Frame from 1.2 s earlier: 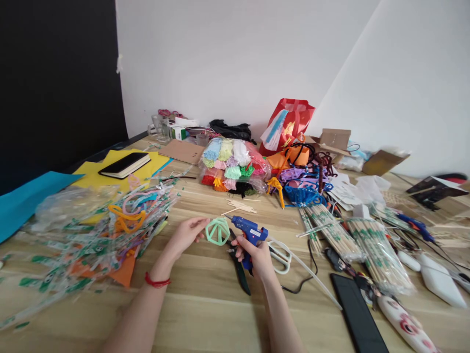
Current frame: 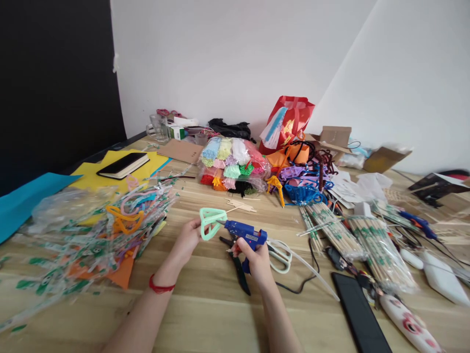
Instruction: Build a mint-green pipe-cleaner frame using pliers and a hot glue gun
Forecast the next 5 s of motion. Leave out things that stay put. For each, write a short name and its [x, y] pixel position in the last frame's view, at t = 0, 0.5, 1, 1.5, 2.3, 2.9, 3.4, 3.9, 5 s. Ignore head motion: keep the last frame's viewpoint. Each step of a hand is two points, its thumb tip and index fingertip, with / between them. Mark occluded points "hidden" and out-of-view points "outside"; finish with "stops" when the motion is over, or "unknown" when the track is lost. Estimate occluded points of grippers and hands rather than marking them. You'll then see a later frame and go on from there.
mint-green pipe-cleaner frame: [211, 222] [215, 222] [214, 222] [214, 222] [212, 221] [195, 213] [202, 215] [211, 221] [231, 230]
blue hot glue gun: [246, 234] [245, 235] [245, 235] [247, 235] [247, 233] [259, 223] [261, 228] [256, 229] [258, 231]
left hand: [214, 224]/[215, 224] [212, 222]/[215, 221] [210, 220]/[213, 220] [211, 221]/[213, 221] [206, 217]/[209, 218] [199, 218]/[197, 217] [204, 217]/[203, 215] [214, 223]/[216, 222] [210, 221]/[211, 218]
right hand: [239, 238]/[236, 249] [237, 241]/[236, 253] [238, 239]/[238, 251] [240, 236]/[241, 252] [240, 235]/[243, 250] [263, 226]/[255, 225] [250, 234]/[253, 230] [254, 233]/[262, 240] [242, 233]/[238, 234]

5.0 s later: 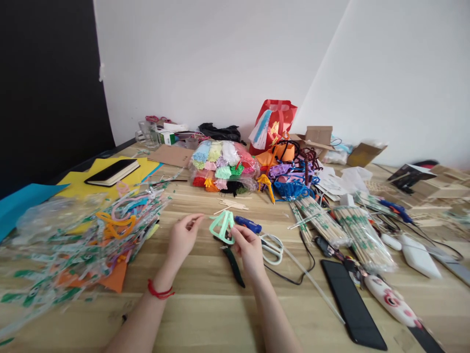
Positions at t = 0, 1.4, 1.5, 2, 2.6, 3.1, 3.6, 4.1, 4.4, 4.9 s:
left hand: [203, 220]/[203, 217] [219, 228]/[220, 227] stops

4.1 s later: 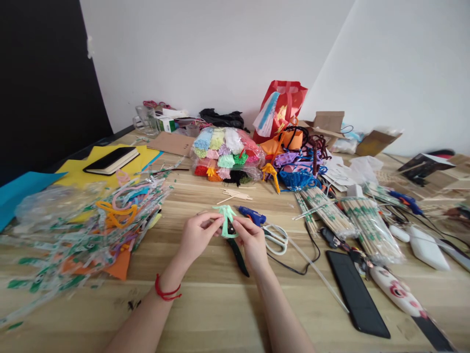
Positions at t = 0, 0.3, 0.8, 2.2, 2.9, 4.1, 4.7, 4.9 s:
mint-green pipe-cleaner frame: [227, 221] [227, 221] [227, 221] [232, 213] stops
left hand: [223, 220]/[224, 219] [223, 221]/[224, 219] [223, 221]/[226, 219] [230, 228]/[237, 210] stops

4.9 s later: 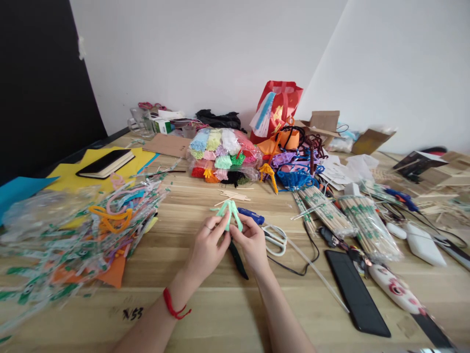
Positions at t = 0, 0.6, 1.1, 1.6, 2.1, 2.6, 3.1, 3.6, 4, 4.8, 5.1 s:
left hand: [227, 232]/[233, 212] [226, 232]/[233, 212] [226, 231]/[233, 212] [226, 231]/[232, 212] [226, 231]/[233, 212] [226, 231]/[233, 212] [226, 231]/[233, 212] [226, 231]/[232, 212] [226, 230]/[232, 212] [223, 229]/[230, 211] [213, 232]/[228, 213]

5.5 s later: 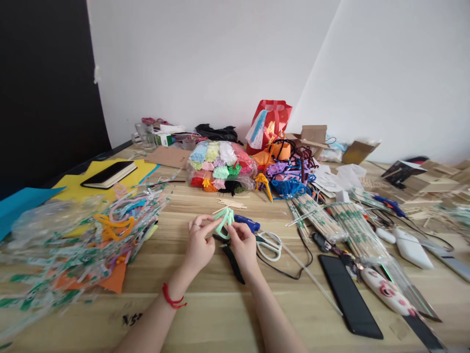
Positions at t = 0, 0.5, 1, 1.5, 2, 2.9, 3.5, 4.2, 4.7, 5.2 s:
mint-green pipe-cleaner frame: [223, 222] [226, 221] [229, 220] [224, 222] [221, 222] [215, 221] [207, 215] [223, 218] [218, 221] [221, 217]
left hand: [205, 238]/[223, 219] [207, 239]/[226, 218] [212, 226]/[217, 215] [220, 227]/[220, 226] [216, 224]/[216, 225] [209, 221]/[209, 222] [202, 217]/[200, 216] [215, 225]/[218, 222] [215, 222]/[215, 227] [218, 222]/[211, 240]
right hand: [230, 227]/[228, 226] [232, 227]/[230, 230] [235, 226]/[232, 228] [228, 230]/[226, 231] [233, 229]/[229, 224] [233, 229]/[233, 221] [221, 236]/[219, 235] [228, 228]/[227, 238] [225, 229]/[222, 235] [230, 227]/[225, 236]

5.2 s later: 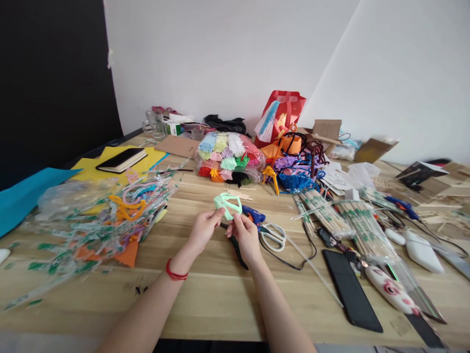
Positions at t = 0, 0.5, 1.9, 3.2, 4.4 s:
left hand: [225, 209]/[217, 226] [230, 215]/[228, 223] [231, 219]/[233, 220] stops

